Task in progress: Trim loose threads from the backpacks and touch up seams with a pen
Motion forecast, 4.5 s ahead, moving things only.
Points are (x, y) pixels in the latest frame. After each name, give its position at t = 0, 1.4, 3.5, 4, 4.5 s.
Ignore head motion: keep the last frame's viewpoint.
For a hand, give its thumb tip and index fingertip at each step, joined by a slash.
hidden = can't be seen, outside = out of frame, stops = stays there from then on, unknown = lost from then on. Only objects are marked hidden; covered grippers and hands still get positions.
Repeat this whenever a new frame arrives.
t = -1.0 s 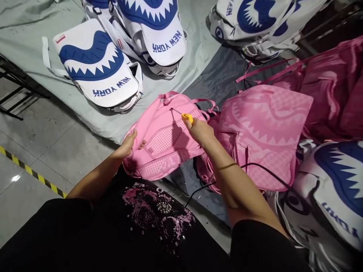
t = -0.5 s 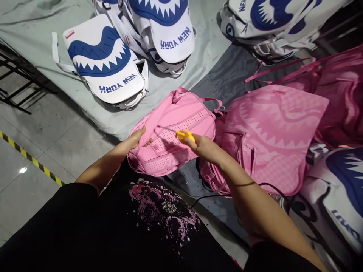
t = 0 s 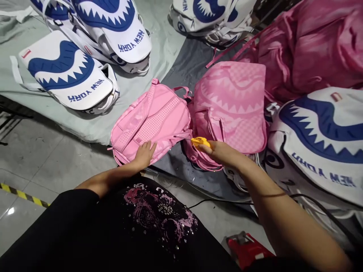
yellow corded thread trimming tool: (199, 142) hidden (144, 182) (157, 196) (161, 177)
left hand: (153, 156)/(155, 142) (133, 128)/(132, 130) (140, 160)/(152, 151) (142, 142)/(149, 127) (130, 172)/(132, 163)

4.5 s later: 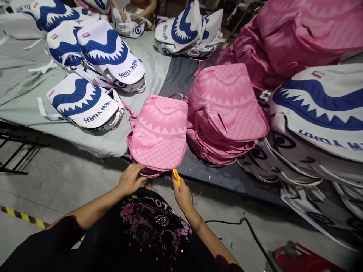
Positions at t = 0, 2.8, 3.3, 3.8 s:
pink backpack: (159, 134) (196, 83) (164, 102) (153, 107)
yellow corded thread trimming tool: (176, 178) hidden (159, 147) (181, 157)
left hand: (147, 175)/(147, 167) (142, 117)/(155, 116) (173, 106)/(166, 107) (167, 104)/(161, 110)

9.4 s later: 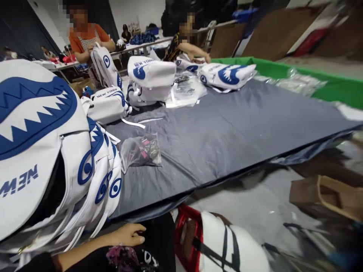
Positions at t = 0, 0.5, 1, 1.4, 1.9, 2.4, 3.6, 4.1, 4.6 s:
clear plastic bag of small items: (142, 150) (142, 150) (142, 150) (160, 154) (196, 139) (207, 134) (210, 135) (208, 140) (207, 138)

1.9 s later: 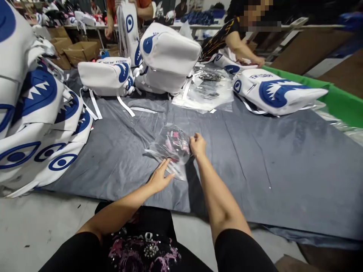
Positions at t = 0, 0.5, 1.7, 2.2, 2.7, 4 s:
clear plastic bag of small items: (171, 149) (184, 149) (187, 151) (183, 156) (182, 154) (121, 154)
left hand: (171, 174)/(168, 160) (170, 173)/(170, 157) (171, 140)/(168, 139) (159, 160)/(160, 160) (172, 152)/(175, 155) (112, 167)/(115, 162)
right hand: (190, 138)/(190, 134) (184, 173)/(180, 167) (178, 161)/(180, 156) (178, 170)/(179, 159) (178, 165)/(182, 154) (126, 163)/(124, 160)

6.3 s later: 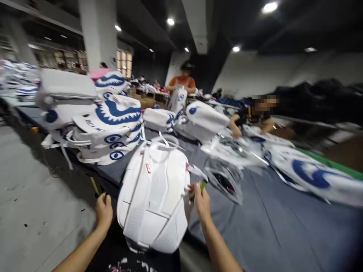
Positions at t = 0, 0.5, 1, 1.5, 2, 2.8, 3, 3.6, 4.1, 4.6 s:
white and blue shark backpack: (154, 195) (156, 182) (158, 179) (158, 172) (155, 164) stops
green pen: (202, 186) (175, 199) (203, 211) (203, 206) (200, 191) (196, 191) (196, 189) (199, 190) (197, 186) (195, 182)
right hand: (196, 178)/(191, 183) (172, 197)/(170, 189) (197, 202)/(195, 201) (200, 198)/(196, 199) (194, 182)/(192, 188) (187, 183)/(186, 187) (186, 182)/(186, 186) (190, 182)/(189, 187) (187, 180)/(186, 185) (184, 177)/(185, 184)

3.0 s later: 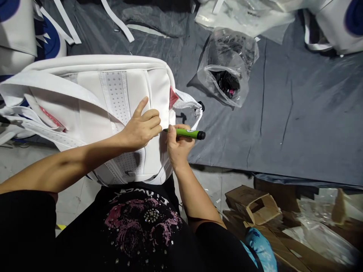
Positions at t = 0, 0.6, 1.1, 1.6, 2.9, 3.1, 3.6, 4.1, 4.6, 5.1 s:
white and blue shark backpack: (101, 118) (103, 119) (103, 117) (104, 117) (134, 192) (142, 223) (158, 181) (159, 169) (163, 159) (159, 160)
green pen: (186, 133) (191, 133) (187, 127) (184, 121) (150, 178) (158, 236) (149, 173) (155, 173) (158, 144) (151, 148)
left hand: (157, 130)/(157, 134) (156, 129)/(158, 134) (158, 129)/(160, 133) (157, 128)/(158, 132) (126, 155)/(127, 152) (109, 177)/(122, 170) (124, 135)/(124, 97) (136, 141)/(149, 105) (138, 133)/(143, 100) (141, 132)/(143, 99)
right hand: (170, 126)/(171, 130) (176, 124)/(175, 130) (170, 123)/(170, 128) (165, 120)/(168, 127) (132, 164)/(119, 152) (103, 198)/(76, 180) (137, 161)/(122, 162) (144, 170)/(137, 154) (143, 143)/(142, 140) (141, 154)/(137, 145)

